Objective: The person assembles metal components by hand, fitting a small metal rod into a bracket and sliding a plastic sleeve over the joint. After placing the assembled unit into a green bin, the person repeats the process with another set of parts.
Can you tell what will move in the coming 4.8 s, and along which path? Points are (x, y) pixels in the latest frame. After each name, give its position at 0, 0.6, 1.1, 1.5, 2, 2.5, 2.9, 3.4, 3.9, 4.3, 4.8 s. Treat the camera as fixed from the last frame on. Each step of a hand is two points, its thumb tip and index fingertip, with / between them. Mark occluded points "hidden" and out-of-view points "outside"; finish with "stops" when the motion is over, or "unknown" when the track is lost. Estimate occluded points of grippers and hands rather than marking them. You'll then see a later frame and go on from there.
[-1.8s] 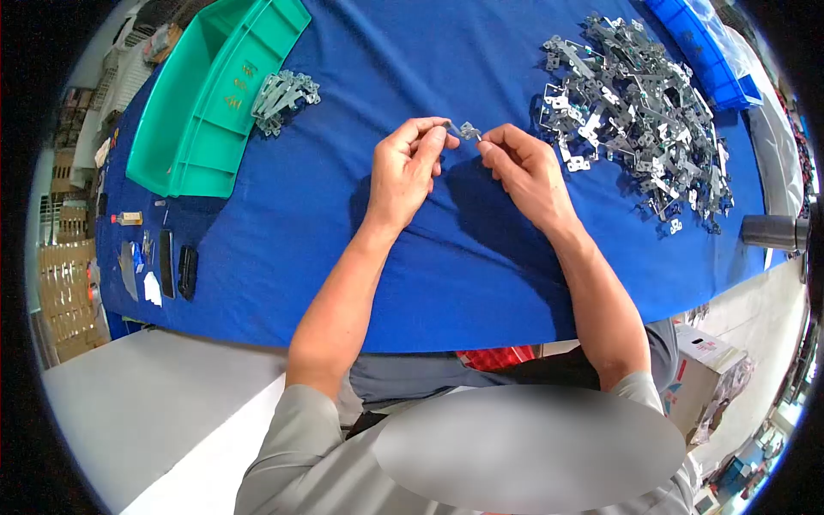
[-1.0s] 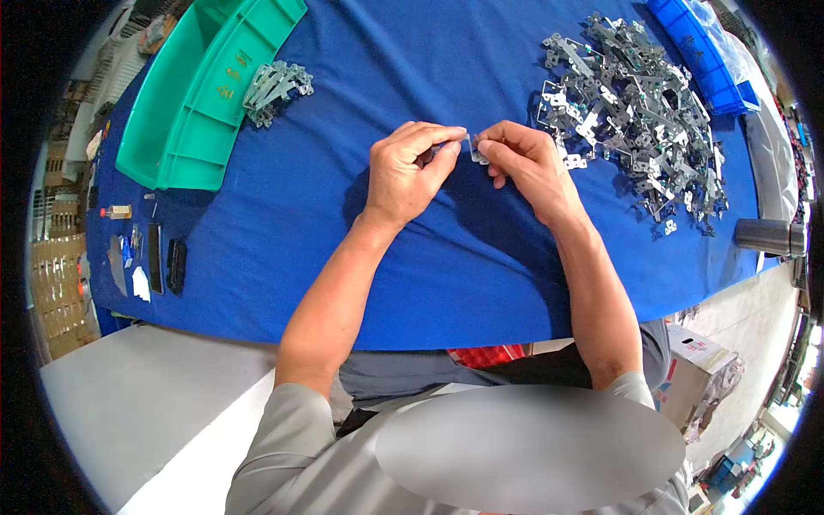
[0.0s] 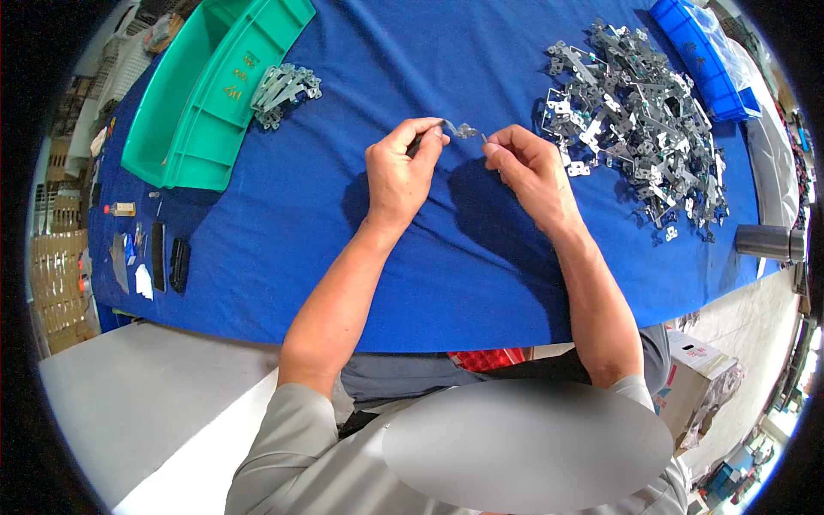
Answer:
bent metal bracket: (456, 130) (468, 140) (478, 154) (456, 129) (466, 139) (480, 155) (457, 128) (467, 139) (479, 156) (457, 129) (468, 140)
thin metal rod: (484, 138) (481, 142) (503, 123) (481, 142) (482, 141) (500, 125) (480, 141) (483, 141) (500, 126) (481, 141) (482, 140)
left hand: (436, 128)/(441, 120) (453, 140)/(459, 127) (461, 149)/(468, 139) (440, 129)/(445, 125) (449, 140)/(455, 127) (458, 146)/(466, 137) (438, 128)/(442, 122) (449, 137)/(456, 127) (459, 148)/(467, 140) (440, 130)/(445, 124) (449, 138)/(457, 126)
right hand: (488, 148)/(485, 151) (489, 149)/(485, 150) (501, 132)/(493, 139) (484, 149)/(480, 157) (486, 152)/(482, 153) (500, 133)/(492, 141) (482, 149)/(478, 156) (485, 152)/(485, 154) (500, 134)/(492, 141) (484, 148)/(480, 156) (490, 144)/(484, 146)

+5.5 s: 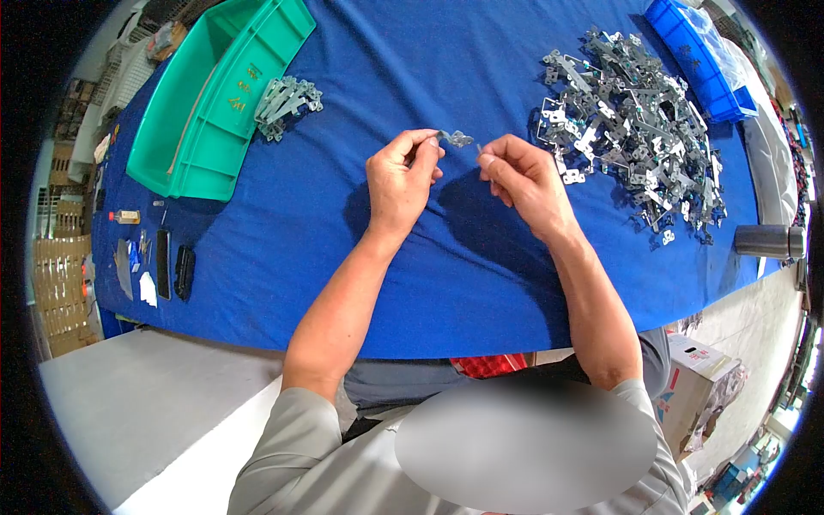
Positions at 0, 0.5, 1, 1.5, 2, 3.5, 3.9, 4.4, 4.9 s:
bent metal bracket: (451, 138) (464, 150) (474, 163) (454, 139) (464, 151) (467, 155) (466, 151) (460, 146) (458, 145)
thin metal rod: (479, 149) (479, 153) (485, 154) (476, 151) (479, 153) (480, 150) (507, 129) (474, 155) (476, 155)
left hand: (434, 140)/(440, 134) (446, 147)/(453, 135) (456, 158)/(465, 149) (436, 141)/(440, 135) (447, 150)/(452, 139) (450, 153)/(456, 141) (447, 151)/(452, 143) (441, 148)/(444, 143) (442, 147)/(446, 138)
right hand: (483, 156)/(480, 164) (484, 162)/(482, 164) (487, 152)/(481, 159) (478, 159)/(473, 164) (481, 163)/(478, 163) (486, 153)/(476, 155) (505, 136)/(499, 140) (478, 161)/(474, 167) (479, 164)/(479, 161)

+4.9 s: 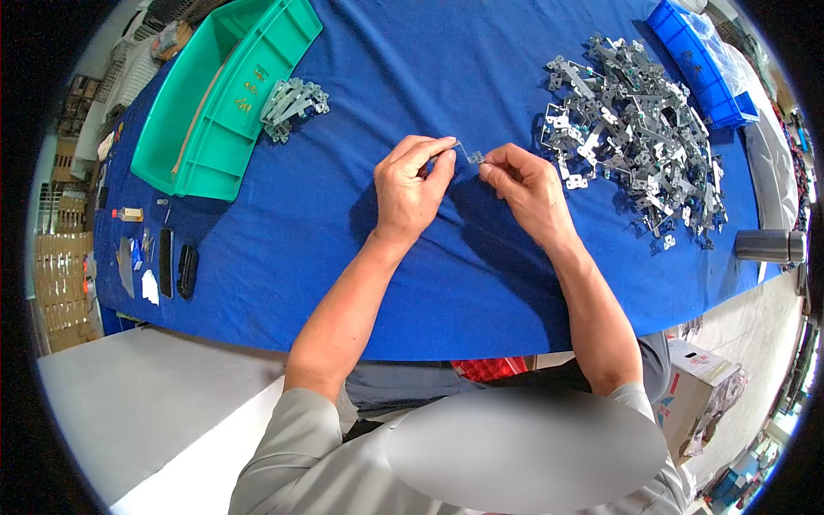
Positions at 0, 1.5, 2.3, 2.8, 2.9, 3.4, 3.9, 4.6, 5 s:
bent metal bracket: (463, 149) (463, 151) (475, 163) (461, 150) (461, 150) (464, 153) (469, 157) (461, 151) (464, 152)
thin metal rod: (480, 160) (481, 160) (504, 140) (477, 157) (478, 158) (479, 157) (506, 140) (478, 159) (481, 159)
right hand: (483, 169)/(484, 166) (483, 166)/(483, 168) (501, 148)/(499, 153) (482, 166)/(480, 169) (483, 166)/(483, 168) (482, 162)/(482, 160) (505, 144)/(499, 150) (482, 164)/(480, 168) (481, 166)/(483, 166)

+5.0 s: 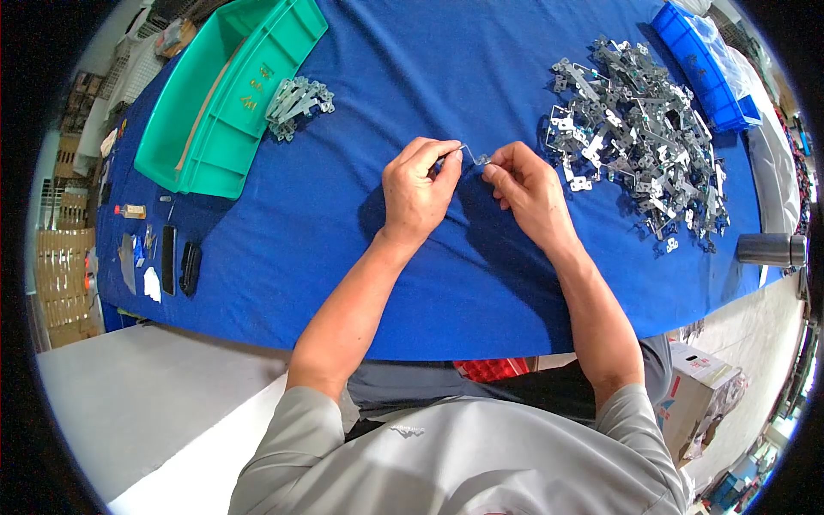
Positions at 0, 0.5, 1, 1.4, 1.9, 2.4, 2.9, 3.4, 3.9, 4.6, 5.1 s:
bent metal bracket: (470, 153) (481, 163) (468, 153) (471, 155) (470, 153) (467, 151) (471, 155) (478, 158) (470, 154) (449, 150) (464, 153)
thin metal rod: (487, 160) (505, 143) (484, 159) (485, 156) (514, 139) (485, 159) stops
left hand: (454, 152)/(456, 144) (464, 158)/(467, 150) (453, 151)/(453, 148) (455, 152)/(457, 146) (454, 152)/(454, 148) (450, 150)/(450, 148) (455, 152)/(454, 147) (464, 159)/(466, 150) (446, 147)/(447, 128) (454, 149)/(453, 145) (454, 149)/(457, 132)
right hand: (487, 166)/(488, 167) (504, 151)/(500, 152) (488, 165)/(488, 170) (487, 163)/(487, 162) (512, 144)/(504, 149) (488, 164)/(486, 169) (491, 168)/(495, 171) (492, 167)/(497, 163) (506, 159)/(508, 156) (494, 167)/(492, 168) (491, 168)/(491, 168)

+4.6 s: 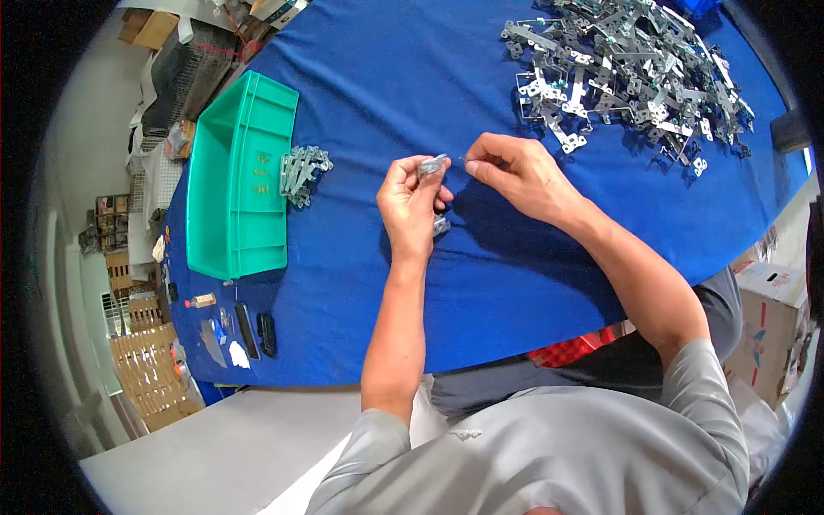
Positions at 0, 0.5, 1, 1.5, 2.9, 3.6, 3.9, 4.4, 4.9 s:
bent metal bracket: (431, 166) (445, 163) (459, 167) (471, 176) (447, 158) (460, 165) (472, 174) (447, 158) (465, 168)
thin metal rod: (462, 160) (463, 162) (470, 156) (474, 135) (470, 156) (472, 155) (473, 148) (468, 158) (472, 155)
left hand: (435, 164)/(435, 159) (432, 165)/(433, 146) (449, 171)/(446, 155) (460, 177)/(460, 163) (433, 163)/(437, 151) (447, 170)/(447, 154) (457, 173)/(460, 158) (432, 161)/(437, 150) (452, 171)/(451, 157)
right hand: (472, 167)/(474, 167) (472, 168)/(475, 166) (476, 162)/(472, 161) (478, 143)/(477, 147) (475, 164)/(478, 165) (476, 158)/(471, 160) (477, 151)/(474, 156) (472, 164)/(476, 165) (476, 154)/(472, 158)

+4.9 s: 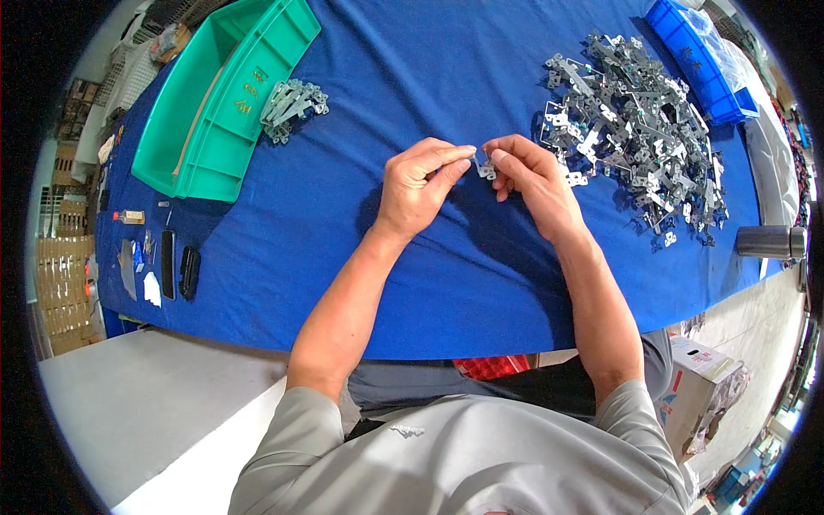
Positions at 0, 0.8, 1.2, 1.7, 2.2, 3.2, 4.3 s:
bent metal bracket: (478, 164) (462, 147) (472, 156) (475, 163) (465, 149) (462, 145) (478, 163)
thin metal rod: (488, 154) (481, 154) (484, 153) (506, 137) (485, 155) (481, 154) (509, 137)
left hand: (465, 161)/(470, 148) (446, 144)/(453, 137) (459, 156)/(464, 142) (461, 158)/(467, 149) (449, 148)/(456, 138) (445, 143)/(452, 136) (463, 158)/(468, 148)

